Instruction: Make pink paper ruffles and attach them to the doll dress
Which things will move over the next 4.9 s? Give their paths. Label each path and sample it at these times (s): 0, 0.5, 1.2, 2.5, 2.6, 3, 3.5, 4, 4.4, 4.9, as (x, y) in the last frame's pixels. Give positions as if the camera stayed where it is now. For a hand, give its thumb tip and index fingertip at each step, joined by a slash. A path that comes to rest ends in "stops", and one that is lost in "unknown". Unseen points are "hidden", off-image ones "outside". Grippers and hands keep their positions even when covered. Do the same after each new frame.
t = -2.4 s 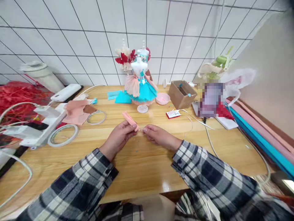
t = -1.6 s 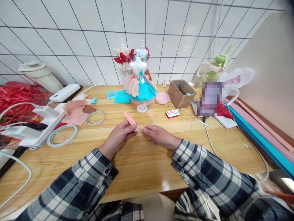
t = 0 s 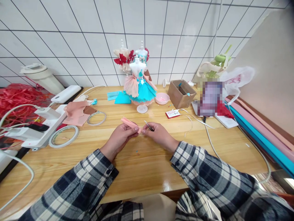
pink crepe paper piece with scalloped edge: (131, 125) (130, 124) (127, 123) (128, 124) (128, 124) (124, 124) (129, 123) stops
black thread snips: (149, 126) (148, 125) (140, 129) (141, 127) (141, 127) (140, 129) (140, 131) stops
left hand: (140, 129)/(138, 129) (139, 127)/(137, 127) (135, 123)/(134, 122) (138, 124)/(137, 122) (138, 124)/(137, 123) (133, 122)/(132, 121) (137, 126)/(136, 126) stops

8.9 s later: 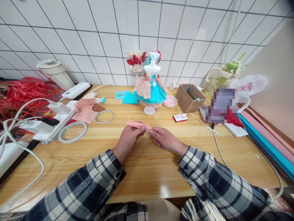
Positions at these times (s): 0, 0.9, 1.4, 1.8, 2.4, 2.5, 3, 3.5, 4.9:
pink crepe paper piece with scalloped edge: (138, 125) (135, 123) (137, 124) (137, 125) (136, 124) (135, 124) (145, 128) (143, 125) (115, 114)
black thread snips: hidden (148, 131) (153, 132) (153, 132) (154, 128) (159, 127) (179, 131) stops
left hand: (147, 127)/(147, 128) (144, 124)/(143, 124) (146, 126)/(143, 124) (147, 126)/(145, 126) (145, 125)/(144, 125) (146, 125)/(145, 125) (155, 137)/(148, 120) (148, 125)/(145, 124) (118, 115)/(118, 113)
right hand: (149, 131)/(153, 138) (148, 132)/(152, 139) (149, 135)/(151, 133) (149, 134)/(150, 135) (152, 130)/(152, 132) (155, 128)/(157, 127) (151, 132)/(149, 131) (152, 129)/(148, 126) unknown

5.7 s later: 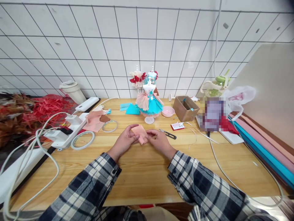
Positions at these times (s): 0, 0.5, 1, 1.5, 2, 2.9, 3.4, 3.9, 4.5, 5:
pink crepe paper piece with scalloped edge: (141, 134) (144, 136) (144, 139) (145, 133) (147, 132) (149, 131) (152, 144) (149, 136) stops
black thread snips: (168, 134) (168, 134) (168, 134) (168, 134) hidden hidden hidden (163, 130) stops
left hand: (141, 136)/(138, 126) (145, 136)/(146, 134) (144, 137)/(144, 136) (139, 137)/(139, 130) (138, 136)/(140, 131) (137, 132)/(136, 131) (145, 147)/(150, 144) (147, 150)/(148, 142) (143, 140)/(146, 139) (165, 157)/(172, 157)
right hand: (147, 135)/(145, 133) (153, 130)/(149, 128) (147, 136)/(146, 137) (158, 126)/(154, 125) (160, 124)/(157, 126) (164, 123)/(162, 122) (159, 125)/(157, 124) (166, 131)/(165, 130) (180, 129)/(178, 126) (199, 144)/(191, 139)

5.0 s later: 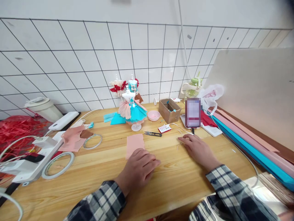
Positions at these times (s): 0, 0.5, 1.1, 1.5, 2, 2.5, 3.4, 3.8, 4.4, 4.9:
short white double-sided tape strip: hidden hidden hidden hidden (164, 137) (142, 145) (136, 138) (140, 143) (133, 139) (137, 141)
left hand: (153, 165)/(160, 163) (178, 141)/(177, 142) (174, 139)/(172, 136) (173, 142)/(175, 144) (164, 137)/(166, 132) (143, 155)/(143, 139) (135, 147)/(133, 137) (137, 147)/(141, 144) (134, 147)/(137, 146) (133, 148)/(138, 149)
right hand: (186, 144)/(179, 140) (181, 141)/(179, 141) (177, 139)/(176, 140) (175, 142)/(175, 143) (181, 135)/(177, 129) (180, 140)/(179, 136) (143, 137)/(143, 138) (141, 139)/(142, 141) (137, 147)/(133, 145) (136, 149)/(133, 148)

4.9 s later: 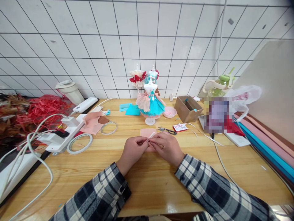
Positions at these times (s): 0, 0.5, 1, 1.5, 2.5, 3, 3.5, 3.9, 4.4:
right hand: (151, 142)/(147, 141) (153, 140)/(151, 140) stops

